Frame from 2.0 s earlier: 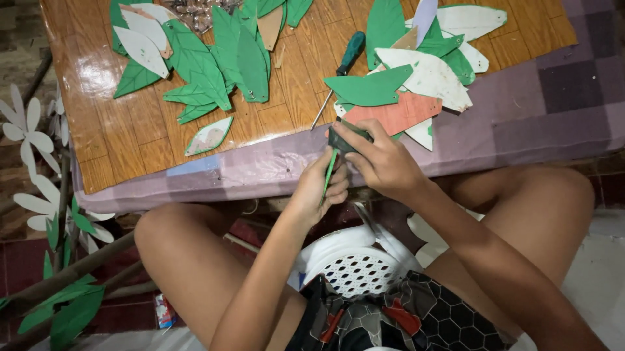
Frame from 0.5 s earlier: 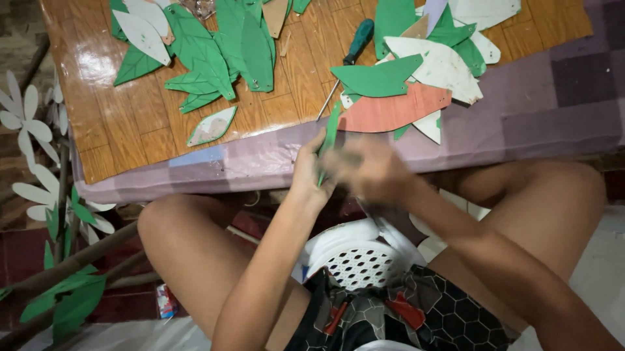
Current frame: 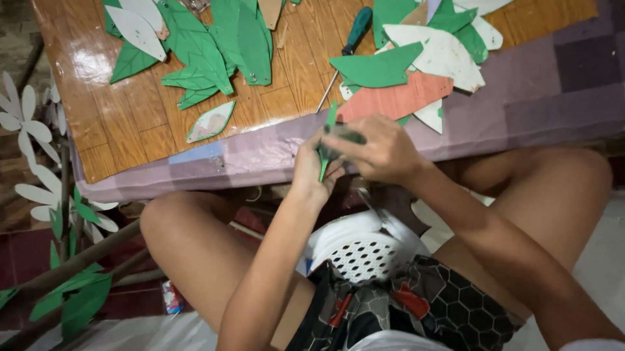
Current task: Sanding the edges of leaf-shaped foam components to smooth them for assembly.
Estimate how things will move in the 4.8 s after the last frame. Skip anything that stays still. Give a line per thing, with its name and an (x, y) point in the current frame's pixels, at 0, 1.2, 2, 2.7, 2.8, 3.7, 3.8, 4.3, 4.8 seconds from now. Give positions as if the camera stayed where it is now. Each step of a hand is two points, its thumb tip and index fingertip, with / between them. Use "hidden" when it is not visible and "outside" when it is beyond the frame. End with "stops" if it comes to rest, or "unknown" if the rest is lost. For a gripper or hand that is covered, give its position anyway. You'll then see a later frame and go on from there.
dark folded sandpaper: (340, 139) (364, 101) (370, 105) (346, 144) (346, 142) (345, 128) (325, 168) (403, 80) (453, 73)
gold glitter and green foam leaf: (327, 144) (344, 139) (352, 141) (344, 122) (344, 121) (333, 140) (332, 129) (343, 144) (384, 81)
left hand: (326, 124)/(333, 140) (340, 126)/(350, 134) (339, 136)/(355, 137) (326, 126)/(343, 131) (326, 128)/(339, 132) (332, 121)/(338, 134) (326, 127)/(331, 140) (328, 140)/(335, 146) (347, 78)/(311, 81)
right hand: (339, 154)/(325, 144) (367, 117)/(354, 88) (376, 122)/(365, 94) (343, 159)/(330, 147) (351, 148)/(335, 140) (349, 143)/(336, 125) (328, 183)/(315, 170) (403, 94)/(401, 59) (449, 85)/(449, 44)

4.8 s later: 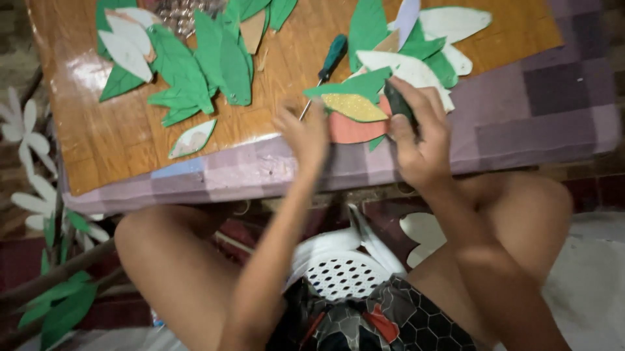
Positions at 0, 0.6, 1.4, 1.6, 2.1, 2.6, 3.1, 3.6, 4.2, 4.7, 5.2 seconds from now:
dark folded sandpaper: (398, 102) (367, 105) (304, 170) (327, 135) (340, 125) (347, 128) (319, 161) (294, 188) (311, 149) (293, 194) (296, 191)
green foam leaf with speckled white back: (194, 84) (202, 93) (311, 146) (315, 163) (319, 161) (314, 151) (316, 149) (299, 152) (302, 168) (295, 153) (295, 156)
left hand: (319, 101)/(288, 104) (217, 113)/(203, 106) (311, 145)/(315, 176) (312, 140)/(321, 173) (317, 141)/(324, 175) (307, 138)/(317, 177) (309, 151)/(322, 152) (299, 147)/(314, 158) (300, 141)/(314, 157) (292, 143)/(309, 154) (294, 147)/(302, 163)
right hand: (397, 113)/(393, 76) (378, 116)/(360, 88) (310, 183)/(291, 168) (329, 147)/(312, 129) (343, 143)/(329, 123) (350, 139)/(330, 118) (322, 176)/(309, 162) (297, 204)/(281, 187) (312, 166)/(300, 147) (296, 208)/(281, 196) (297, 206)/(280, 194)

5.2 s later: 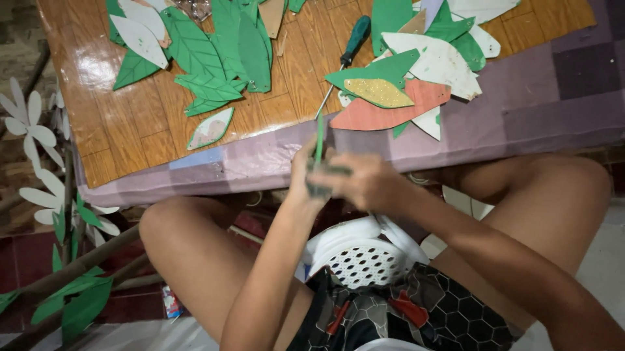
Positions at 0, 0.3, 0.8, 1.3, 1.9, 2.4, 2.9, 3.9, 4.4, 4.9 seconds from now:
dark folded sandpaper: (324, 179) (311, 216) (368, 125) (335, 160) (337, 163) (363, 150) (353, 131) (330, 169) (343, 140) (329, 183)
green foam leaf with speckled white back: (319, 144) (306, 145) (328, 150) (330, 164) (334, 159) (342, 174) (338, 171) (325, 155) (329, 164) (326, 151)
left hand: (317, 135)/(325, 151) (300, 124)/(305, 152) (314, 129)/(338, 159) (334, 133)/(334, 157) (338, 132)/(341, 150) (350, 141)/(352, 166) (338, 139)/(350, 154) (321, 130)/(329, 146) (328, 128)/(334, 148) (330, 131)/(334, 148)
right hand: (326, 194)/(309, 182) (320, 229)/(300, 223) (373, 136)/(356, 108) (338, 169)/(322, 157) (338, 176)/(324, 164) (371, 171)/(352, 141) (356, 149)/(342, 120) (334, 188)/(318, 168) (344, 152)/(328, 132) (325, 197)/(315, 186)

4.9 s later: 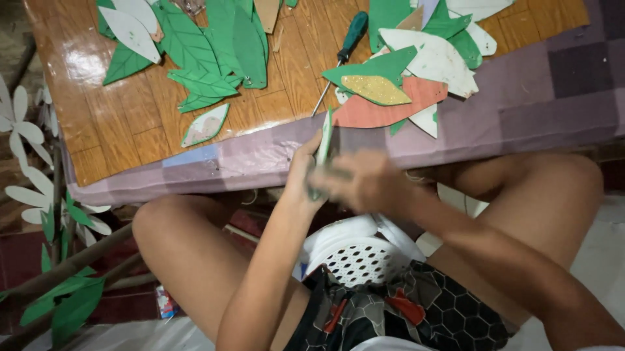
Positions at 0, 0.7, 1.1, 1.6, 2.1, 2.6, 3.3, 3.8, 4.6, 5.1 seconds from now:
dark folded sandpaper: (327, 180) (363, 128) (418, 89) (366, 147) (345, 142) (355, 156) (350, 176) (343, 157) (369, 112) (354, 121)
green foam leaf with speckled white back: (323, 148) (297, 134) (361, 90) (350, 94) stops
green foam leaf with patchy white back: (201, 83) (201, 83) (201, 83) (201, 83) (201, 83) (201, 83) (201, 83) (196, 82) (340, 163) (331, 170)
left hand: (327, 128)/(332, 145) (280, 124)/(288, 121) (373, 93)/(338, 86) (344, 159)/(346, 124) (338, 145)/(333, 136) (355, 155)/(354, 144) (344, 160)/(344, 159) (211, 77)/(177, 85) (340, 145)/(355, 141) (337, 139)/(345, 146)
right hand: (323, 195)/(313, 184) (355, 148)/(370, 118) (409, 103)/(432, 71) (384, 146)/(373, 150) (354, 141)/(352, 123) (368, 148)/(366, 148) (357, 164)/(344, 165) (350, 160)/(345, 158) (369, 123)/(367, 103) (350, 137)/(331, 111)

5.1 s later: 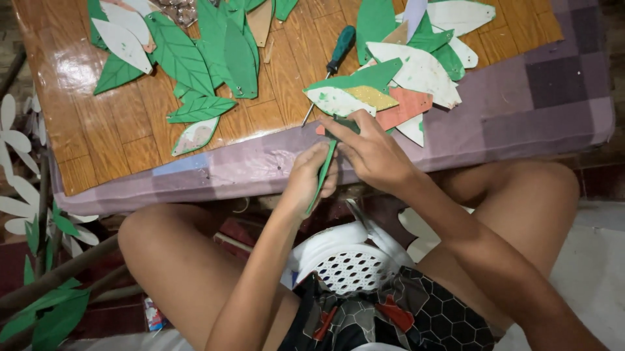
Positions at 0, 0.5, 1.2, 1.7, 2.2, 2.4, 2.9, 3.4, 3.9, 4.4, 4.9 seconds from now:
dark folded sandpaper: (344, 127) (338, 150) (343, 136) (344, 138) (411, 88) (400, 86) (385, 104) (340, 131) (330, 142) (310, 202) (323, 160)
green foam leaf with patchy white back: (322, 175) (322, 173) (325, 173) (325, 172) (325, 173) (322, 173) (319, 171) (319, 177) (314, 174) (305, 160) (311, 166)
left hand: (328, 145)/(336, 152) (323, 147)/(333, 151) (327, 140)/(335, 149) (326, 140)/(336, 149) (334, 152)/(337, 167) (334, 160)/(331, 166) (326, 151)/(331, 157) (326, 146)/(332, 154) (323, 147)/(319, 160) (308, 137)/(311, 155) (310, 139)/(324, 149)
right hand: (341, 142)/(322, 118) (338, 168)/(324, 149) (320, 138)/(330, 124) (340, 177)/(323, 158) (404, 98)/(404, 67) (397, 99)/(390, 66) (379, 118)/(389, 79) (337, 143)/(325, 116) (324, 158)/(308, 140) (311, 218)/(292, 209) (319, 179)/(300, 163)

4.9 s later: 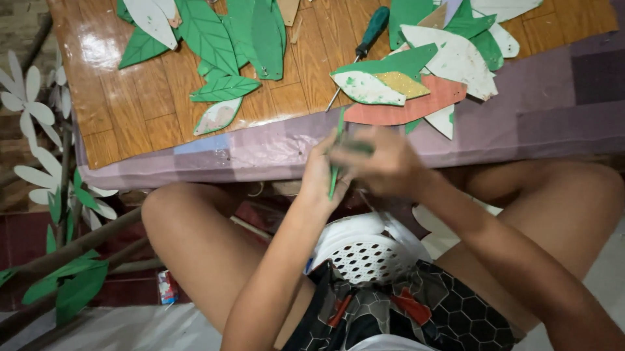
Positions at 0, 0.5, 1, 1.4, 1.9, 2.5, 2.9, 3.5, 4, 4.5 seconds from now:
dark folded sandpaper: (351, 150) (344, 165) (339, 186) (405, 91) (382, 109) (373, 116) (362, 139) (370, 125) (373, 123) (413, 82)
green foam leaf with patchy white back: (336, 156) (332, 153) (336, 151) (334, 158) (339, 158) (347, 167) (340, 168) (341, 170) (345, 175) (347, 164)
left hand: (336, 128)/(349, 139) (335, 129)/(342, 138) (341, 132)/(344, 144) (323, 124)/(350, 142) (346, 132)/(355, 138) (356, 128)/(357, 154) (353, 137)/(353, 154) (354, 133)/(348, 159) stops
right hand: (346, 170)/(327, 152) (328, 178)/(328, 164) (332, 201)/(320, 197) (398, 104)/(391, 77) (380, 123)/(367, 94) (363, 134)/(351, 113) (361, 164)/(343, 142) (363, 147)/(347, 125) (368, 145)/(350, 122) (409, 101)/(400, 70)

